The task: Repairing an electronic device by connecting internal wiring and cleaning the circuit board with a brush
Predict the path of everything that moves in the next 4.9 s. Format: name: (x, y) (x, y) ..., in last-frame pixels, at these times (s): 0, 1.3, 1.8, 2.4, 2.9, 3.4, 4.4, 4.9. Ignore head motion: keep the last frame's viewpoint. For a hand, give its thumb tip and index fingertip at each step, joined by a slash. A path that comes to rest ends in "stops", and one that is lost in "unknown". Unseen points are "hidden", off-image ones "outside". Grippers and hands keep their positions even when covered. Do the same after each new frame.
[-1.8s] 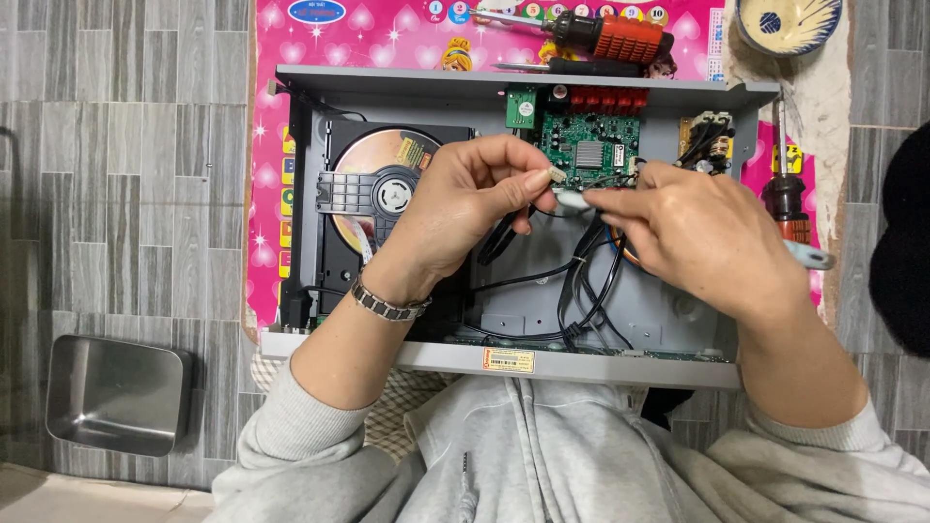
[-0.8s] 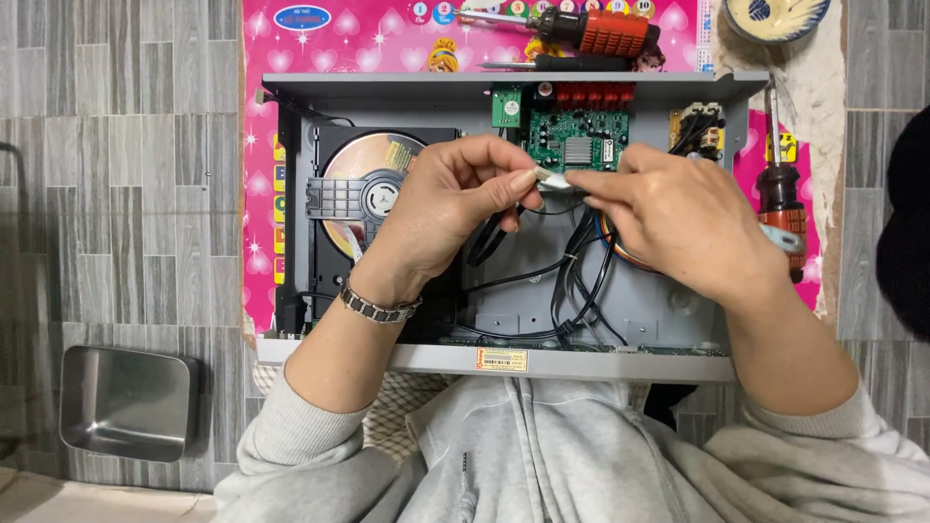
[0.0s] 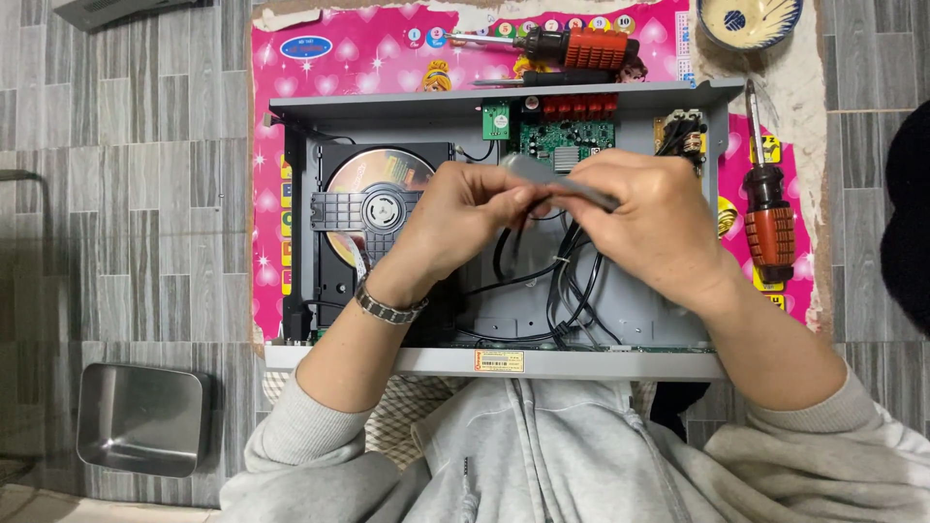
grey and light blue toothbrush: (570, 186) (595, 139) (594, 141) (595, 143) (594, 142) (587, 147) (574, 153) (566, 157)
black cable with white connector: (507, 237) (535, 190) (544, 193) (547, 197) (541, 201) (537, 197) (526, 195) (530, 194)
left hand: (537, 195)/(552, 197) (535, 188)/(532, 183) (534, 176)/(538, 183) (531, 182)/(535, 197) (530, 191)/(531, 192) (531, 192)/(533, 191) (505, 192)/(524, 191) (510, 188)/(521, 193)
right hand: (559, 194)/(557, 187) (581, 160)/(575, 163) (583, 159)/(579, 171) (582, 159)/(581, 171) (576, 163)/(578, 172) (573, 168)/(569, 172) (559, 181)/(560, 178) (553, 187)/(553, 177)

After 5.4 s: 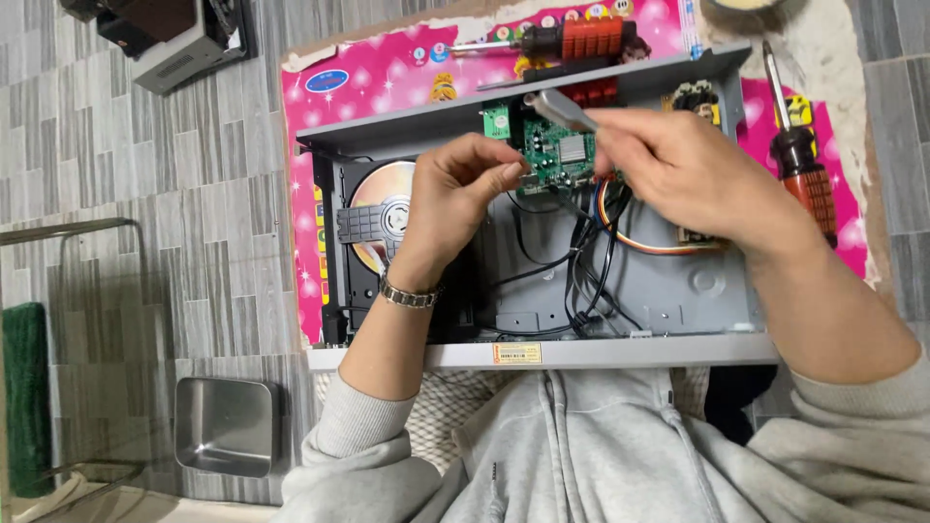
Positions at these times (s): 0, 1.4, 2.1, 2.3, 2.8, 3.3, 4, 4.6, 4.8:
grey and light blue toothbrush: (578, 118) (579, 159) (582, 154) (588, 144) (568, 175) (573, 165) (583, 158) (567, 172) (576, 162)
black cable with white connector: (523, 170) (521, 176) (533, 177) (535, 178) (529, 188) (539, 184) (531, 176) (526, 185) (524, 178)
left hand: (521, 171)/(518, 165) (517, 190)/(525, 177) (522, 194)/(529, 179) (522, 193)/(529, 180) (526, 193)/(536, 187) (535, 194)/(535, 186) (525, 185)/(524, 184) stops
right hand: (601, 136)/(590, 159) (600, 170)/(570, 166) (605, 166)/(583, 153) (605, 159)/(581, 147) (588, 177)/(562, 166) (597, 168)/(573, 166) (600, 162)/(581, 162) (591, 176)/(569, 170) (596, 171)/(575, 162)

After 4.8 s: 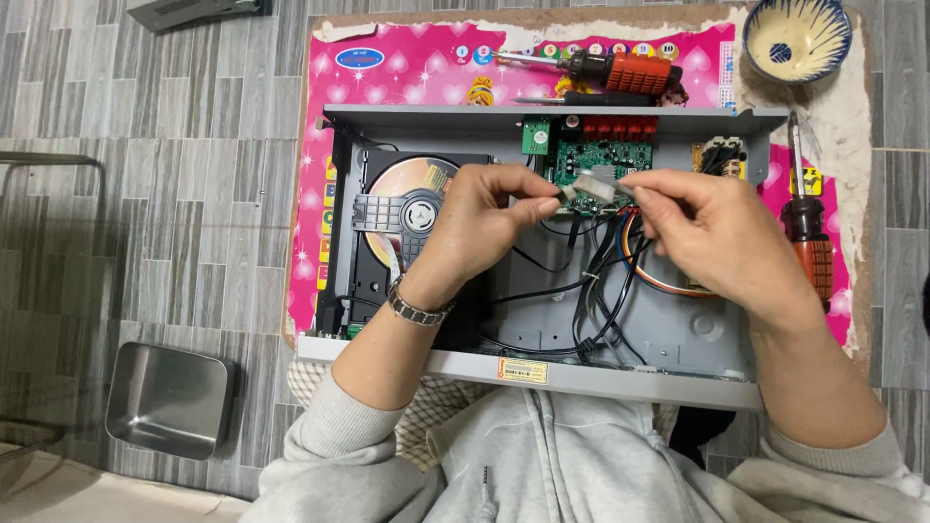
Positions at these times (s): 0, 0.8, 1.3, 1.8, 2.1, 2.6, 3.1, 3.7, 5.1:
grey and light blue toothbrush: (619, 189) (611, 190) (621, 190) (617, 202) (748, 201) (729, 179) (733, 178) (740, 181) (642, 208)
black cable with white connector: (564, 195) (565, 199) (567, 198) (563, 196) (551, 175) (561, 189) (561, 191) (569, 198) (583, 210)
left hand: (558, 202)/(556, 198) (561, 207)/(561, 207) (562, 206)/(563, 205) (556, 201)/(560, 198) (548, 183)/(547, 176) (557, 200)/(558, 191) (556, 195)/(558, 192) (562, 208)/(562, 193) (578, 200)/(598, 194)
right hand: (639, 201)/(616, 189) (626, 199)/(610, 185) (636, 202)/(614, 188) (631, 208)/(609, 199) (608, 202)/(592, 193) (615, 206)/(582, 204) (616, 204)/(586, 195) (620, 205)/(591, 194) (615, 200)/(588, 184)

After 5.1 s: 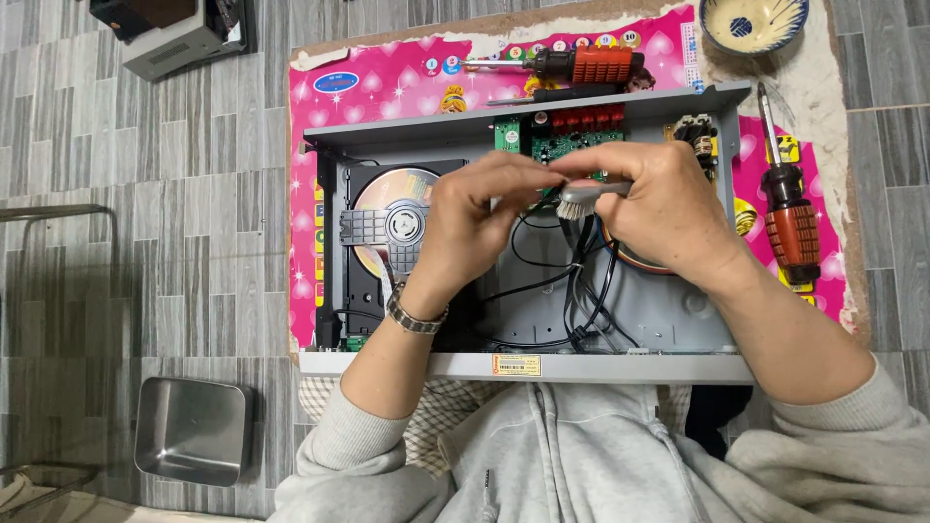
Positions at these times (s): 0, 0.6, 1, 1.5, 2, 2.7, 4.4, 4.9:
grey and light blue toothbrush: (607, 189) (594, 194) (637, 182) (651, 168) (659, 172) (658, 177) (712, 106) hidden
black cable with white connector: (549, 198) (533, 225) (532, 203) (530, 208) (530, 202) (536, 210) (554, 201) (540, 212)
left hand: (544, 189)/(560, 180) (544, 197)/(547, 208) (508, 210)/(530, 203) (532, 193)/(535, 182) (520, 197)/(535, 189) (546, 201)/(523, 218) (519, 213)/(530, 208) (285, 194)/(290, 197)
right hand: (581, 185)/(552, 172) (590, 201)/(563, 187) (642, 188)/(595, 154) (665, 175)/(610, 146) (671, 179)/(616, 147) (659, 179)/(621, 148) (688, 120)/(684, 102) unknown

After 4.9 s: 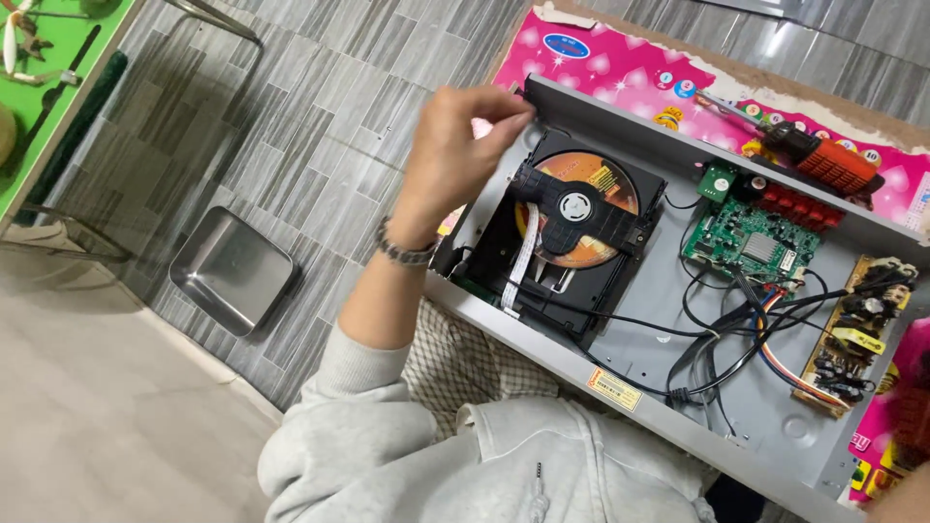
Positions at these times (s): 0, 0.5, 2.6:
left hand: (536, 120)/(533, 125) (457, 229)/(460, 226) (488, 143)/(492, 137)

